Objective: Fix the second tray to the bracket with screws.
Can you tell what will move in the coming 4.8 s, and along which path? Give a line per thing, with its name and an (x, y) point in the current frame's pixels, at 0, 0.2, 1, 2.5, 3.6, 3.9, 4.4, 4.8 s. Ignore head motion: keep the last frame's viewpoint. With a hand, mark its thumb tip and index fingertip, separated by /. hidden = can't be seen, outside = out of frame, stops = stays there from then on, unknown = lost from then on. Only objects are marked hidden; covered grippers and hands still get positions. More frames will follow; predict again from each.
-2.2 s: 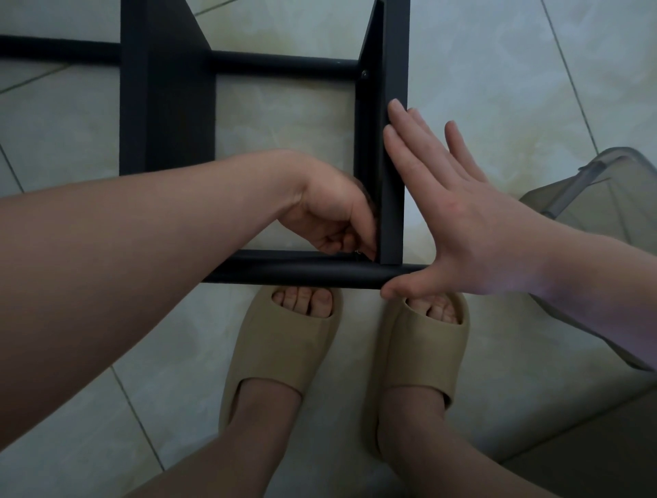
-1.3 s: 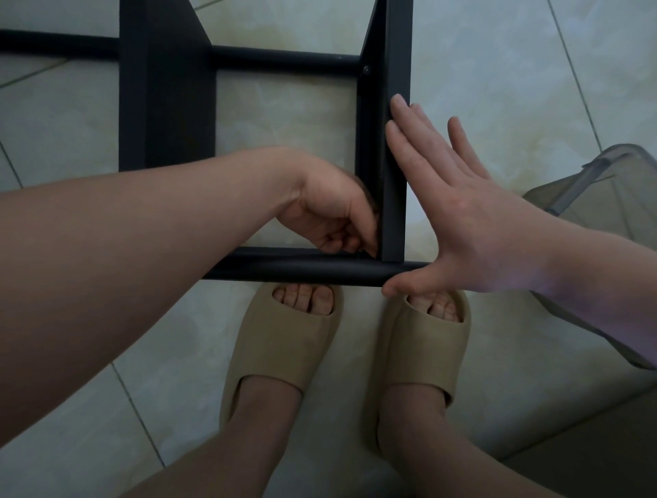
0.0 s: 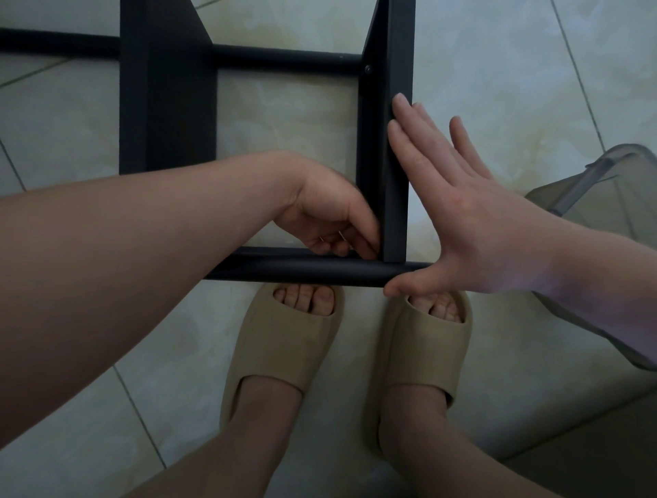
left hand: (376, 259)/(379, 261) (371, 256)/(379, 254) (370, 256)/(378, 253) (368, 252)/(381, 248) (376, 259)/(381, 261) (372, 253)/(382, 250) (372, 241)/(384, 245) (372, 148)/(370, 158)
right hand: (376, 287)/(391, 124) (378, 286)/(389, 124) (378, 286)/(389, 124) (378, 286)/(389, 124) (378, 288)/(389, 123) (378, 287)/(389, 122) (379, 284)/(388, 121) (445, 195)/(463, 107)

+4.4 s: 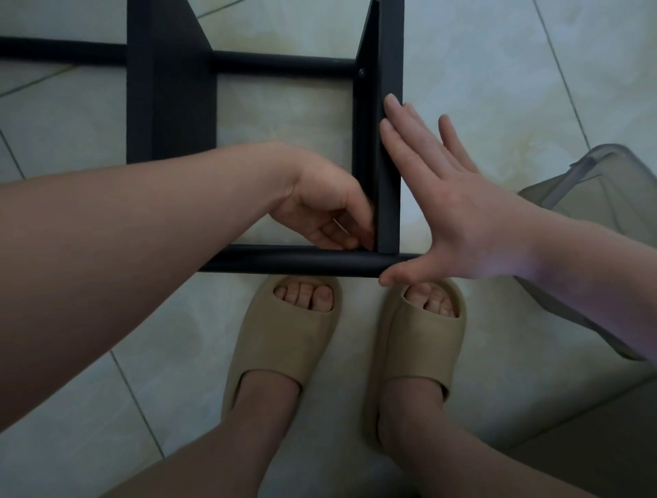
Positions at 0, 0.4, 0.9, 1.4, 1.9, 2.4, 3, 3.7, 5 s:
small silver wrench: hidden hidden (571, 271) (626, 247) outside hidden hidden (423, 167) (316, 220)
left hand: (368, 238)/(380, 242) (367, 148)/(364, 159) (586, 233)/(553, 189) (543, 211)/(529, 217) (587, 186)/(570, 204) unknown
right hand: (375, 277)/(381, 123) (436, 192)/(451, 110) (622, 266)/(609, 242) (547, 269)/(545, 255) outside unknown

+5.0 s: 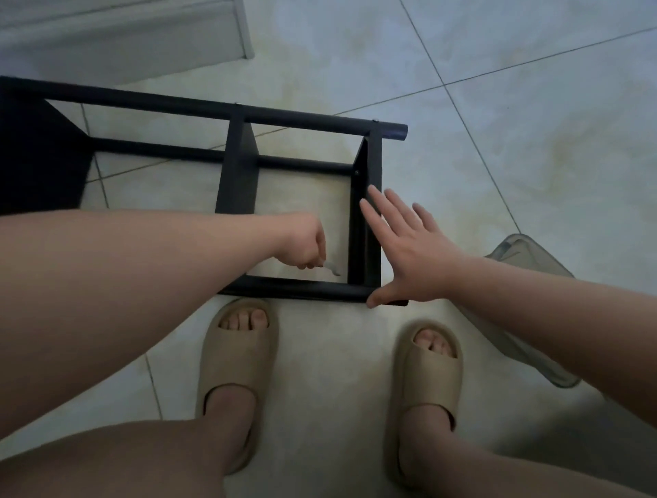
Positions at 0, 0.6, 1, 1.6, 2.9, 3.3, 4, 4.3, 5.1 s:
small silver wrench: (330, 267) (357, 262) (361, 255) (363, 245) (362, 255) (359, 258) (355, 271) (355, 275) (358, 260)
left hand: (321, 260)/(323, 263) (348, 257)/(352, 256) (362, 250)/(360, 253) (362, 238)/(362, 241) (361, 249)/(359, 255) (353, 254)/(353, 257) (341, 271)/(344, 275) (341, 283)/(343, 283) (358, 251)/(357, 251)

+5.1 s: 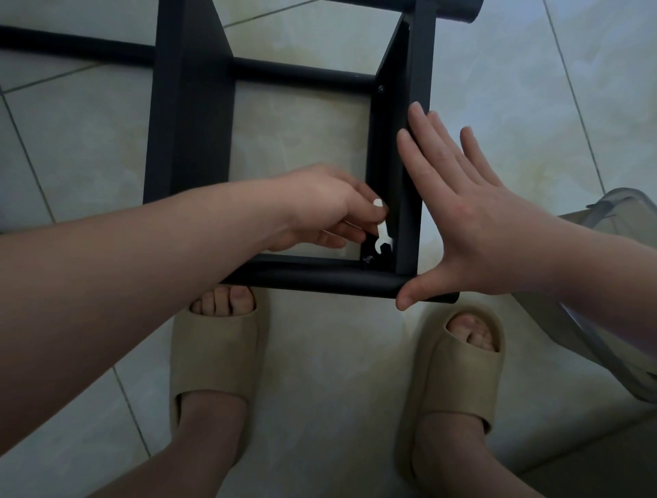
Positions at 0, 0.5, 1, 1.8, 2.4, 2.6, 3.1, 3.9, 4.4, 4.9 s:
small silver wrench: (382, 228) (386, 217) (386, 221) (387, 223) (381, 235) (378, 240) (376, 249) (384, 224) (386, 216) (390, 209)
left hand: (384, 214)/(382, 213) (377, 203)/(378, 203) (379, 209)/(381, 210) (383, 213)/(383, 221) (365, 228)/(371, 233) (362, 235)/(368, 242) (357, 251)/(362, 258) (372, 217)/(381, 219) (382, 201)/(384, 204) (385, 194)/(391, 201)

